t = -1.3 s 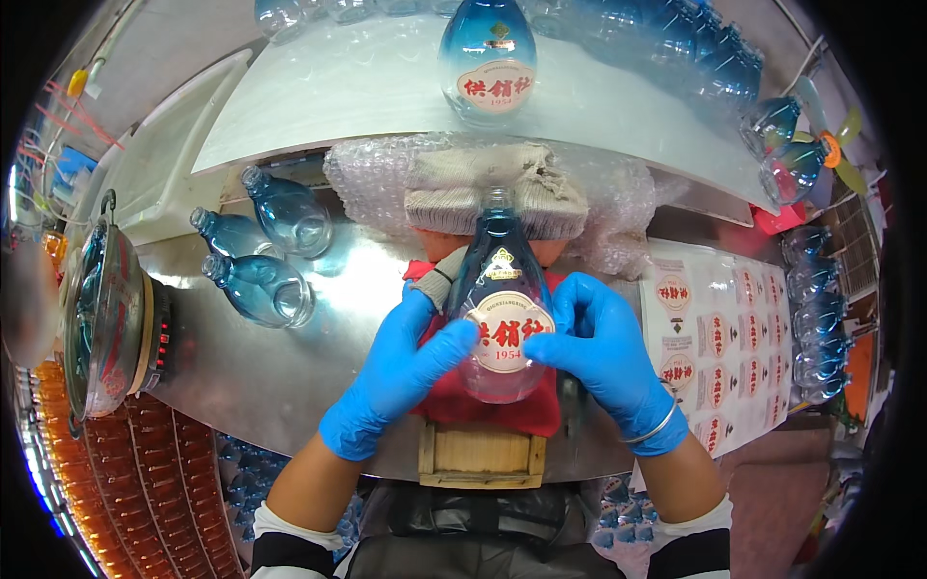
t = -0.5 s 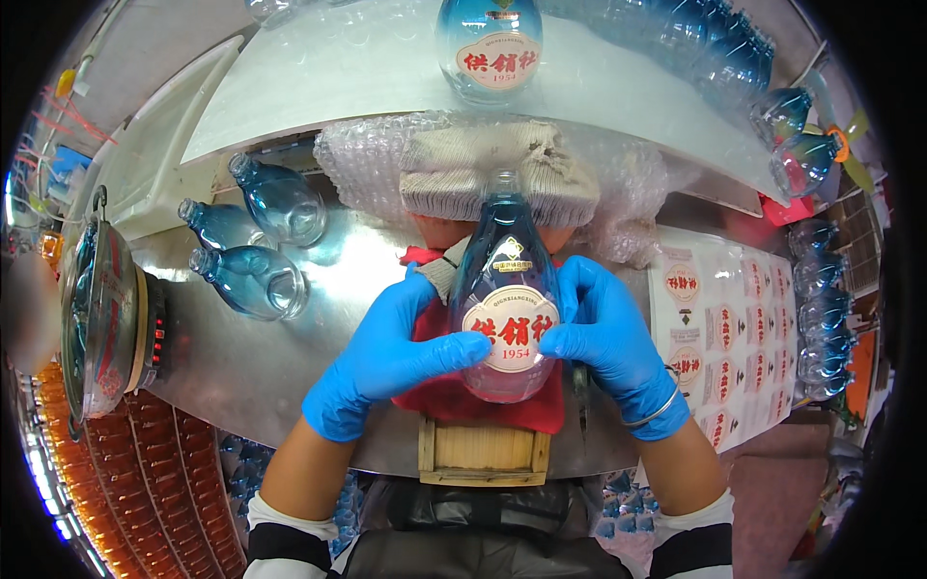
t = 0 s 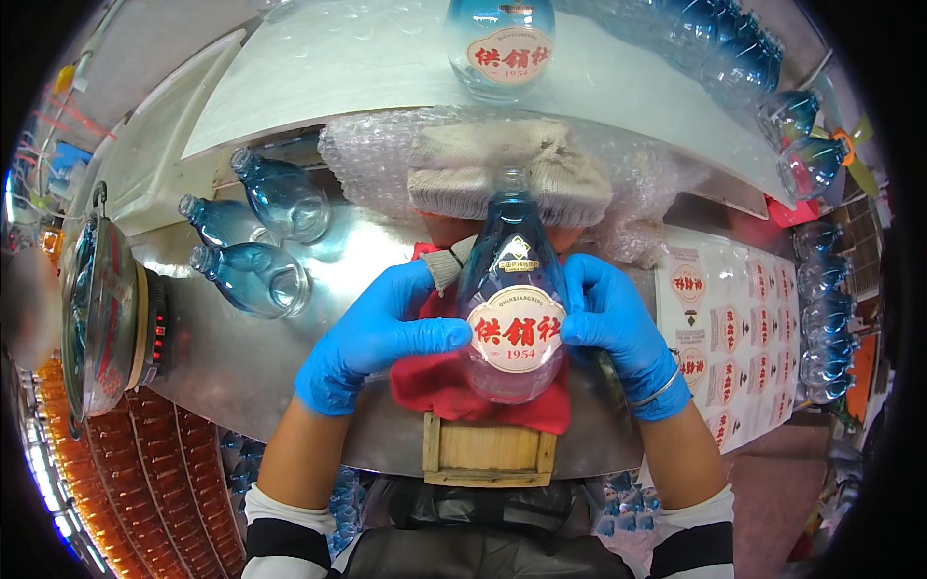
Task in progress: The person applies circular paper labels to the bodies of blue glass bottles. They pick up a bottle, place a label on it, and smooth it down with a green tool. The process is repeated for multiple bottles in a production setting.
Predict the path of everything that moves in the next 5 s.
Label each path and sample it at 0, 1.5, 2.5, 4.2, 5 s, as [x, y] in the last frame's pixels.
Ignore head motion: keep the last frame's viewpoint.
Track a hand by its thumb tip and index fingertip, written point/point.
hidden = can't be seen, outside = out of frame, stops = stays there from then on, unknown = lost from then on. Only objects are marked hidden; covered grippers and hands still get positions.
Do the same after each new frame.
dark green scraper: [608, 382] [617, 372] [613, 314] [520, 403] [568, 279]
left hand: [470, 337]/[486, 247] [469, 332]/[487, 253] [537, 405]/[488, 296] [484, 337]/[453, 230] [547, 400]/[471, 289]
right hand: [550, 330]/[570, 303] [556, 318]/[566, 308] [642, 276]/[625, 267] [534, 454]/[493, 431] [551, 310]/[535, 265]

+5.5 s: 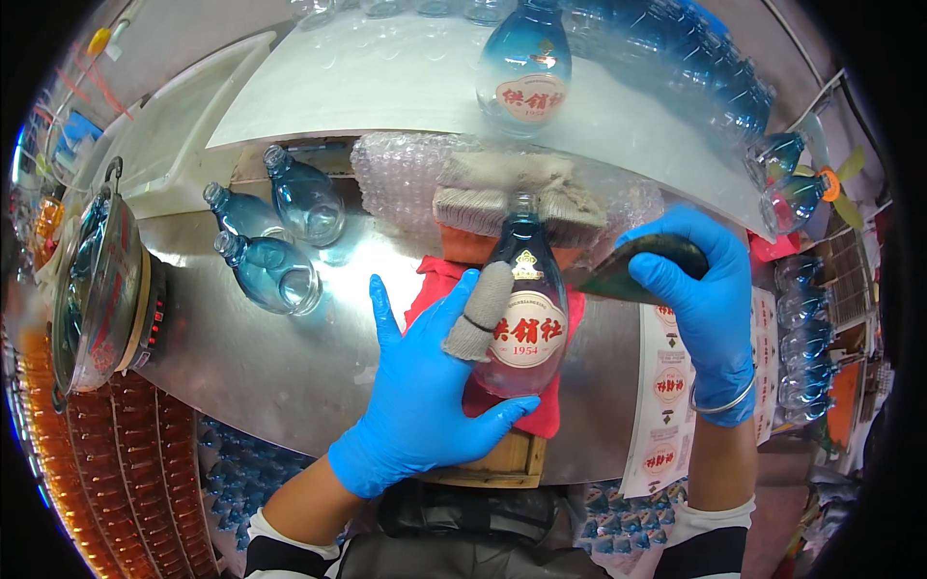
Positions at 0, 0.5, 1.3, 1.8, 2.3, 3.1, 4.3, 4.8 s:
blue glass bottle with round label: [521, 301] [522, 308] [520, 302] [522, 302] [523, 304] [521, 300] [496, 305] [484, 310]
dark green scraper: [637, 268] [580, 189] [621, 353] [553, 436] [594, 449] [537, 444] [602, 328] hidden
left hand: [532, 407]/[495, 272] [544, 401]/[493, 257] [507, 393]/[488, 330] [497, 391]/[500, 329] [515, 393]/[480, 313] [502, 383]/[473, 301] [487, 390]/[457, 270] [466, 343]/[474, 296]
right hand: [630, 266]/[631, 239] [568, 192]/[569, 175] [590, 367]/[615, 332] [558, 459]/[548, 432] [562, 453]/[584, 431] [555, 460]/[536, 456] [598, 321]/[604, 302] [623, 253]/[584, 263]

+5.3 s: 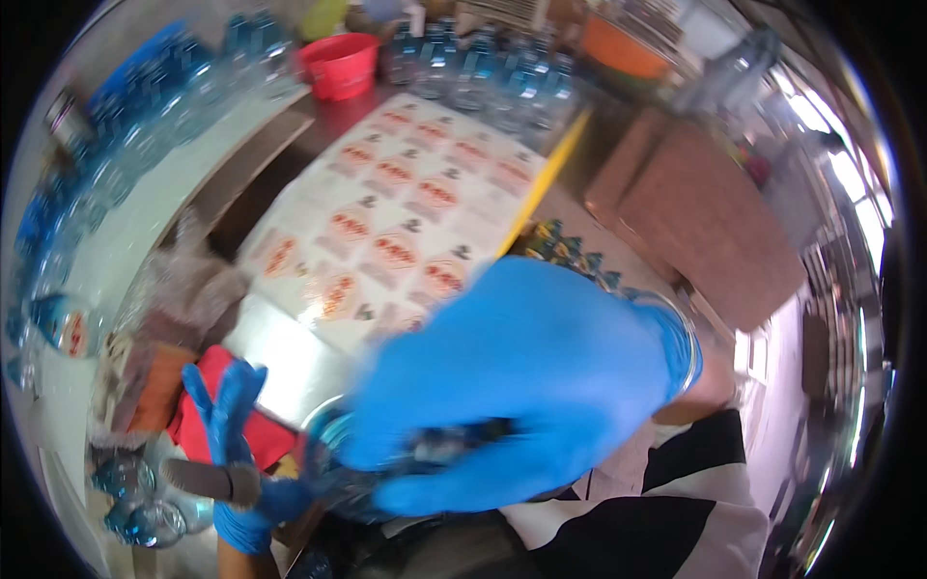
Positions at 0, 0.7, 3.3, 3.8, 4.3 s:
blue glass bottle with round label: [369, 456] [599, 431] hidden hidden hidden
blue glass bottle: hidden hidden hidden [115, 535] [178, 420]
dark green scraper: hidden [594, 456] hidden hidden [272, 450]
left hand: [291, 445]/[211, 369] [342, 367]/[295, 286] unknown
right hand: [408, 494]/[382, 451] [601, 429]/[607, 430] unknown

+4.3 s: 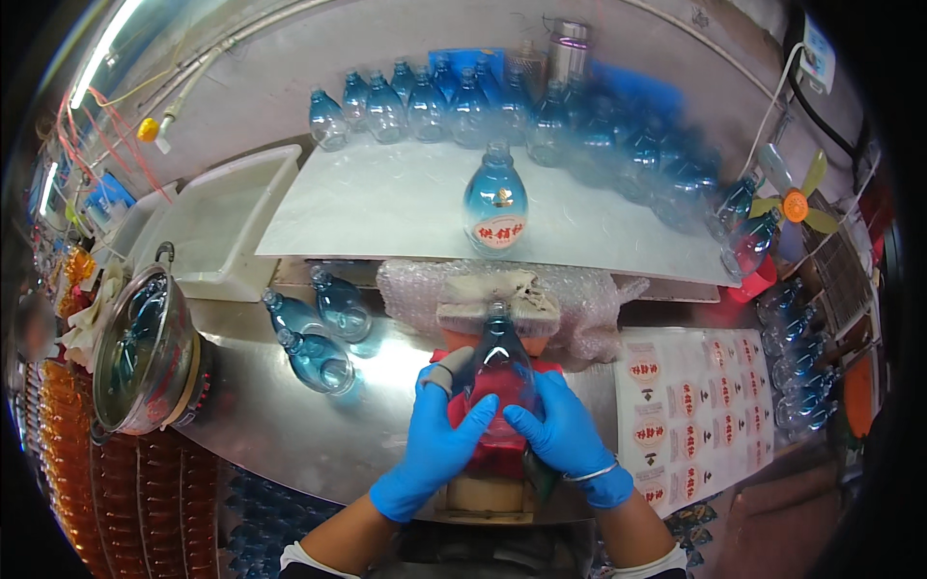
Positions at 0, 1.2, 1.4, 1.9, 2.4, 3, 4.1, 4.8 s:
dark green scraper: [542, 475] [704, 381] [704, 373] [698, 368] [564, 427] [552, 452] [551, 462] [551, 465]
round label with red characters: [643, 369] [643, 369] [643, 369] [672, 333] [510, 396] [501, 397] [506, 382] [507, 370]
left hand: [494, 405]/[468, 351] [498, 395]/[468, 344] [511, 416]/[473, 340] [515, 423]/[476, 345] [497, 433]/[467, 349] [491, 395]/[482, 350] [471, 397]/[474, 349] [484, 419]/[471, 349]
right hand: [502, 419]/[524, 363] [674, 352]/[687, 323] [673, 353]/[684, 330] [691, 331]/[695, 323] [514, 372]/[501, 359] [522, 397]/[554, 401] [545, 405]/[544, 410] [529, 410]/[543, 407]

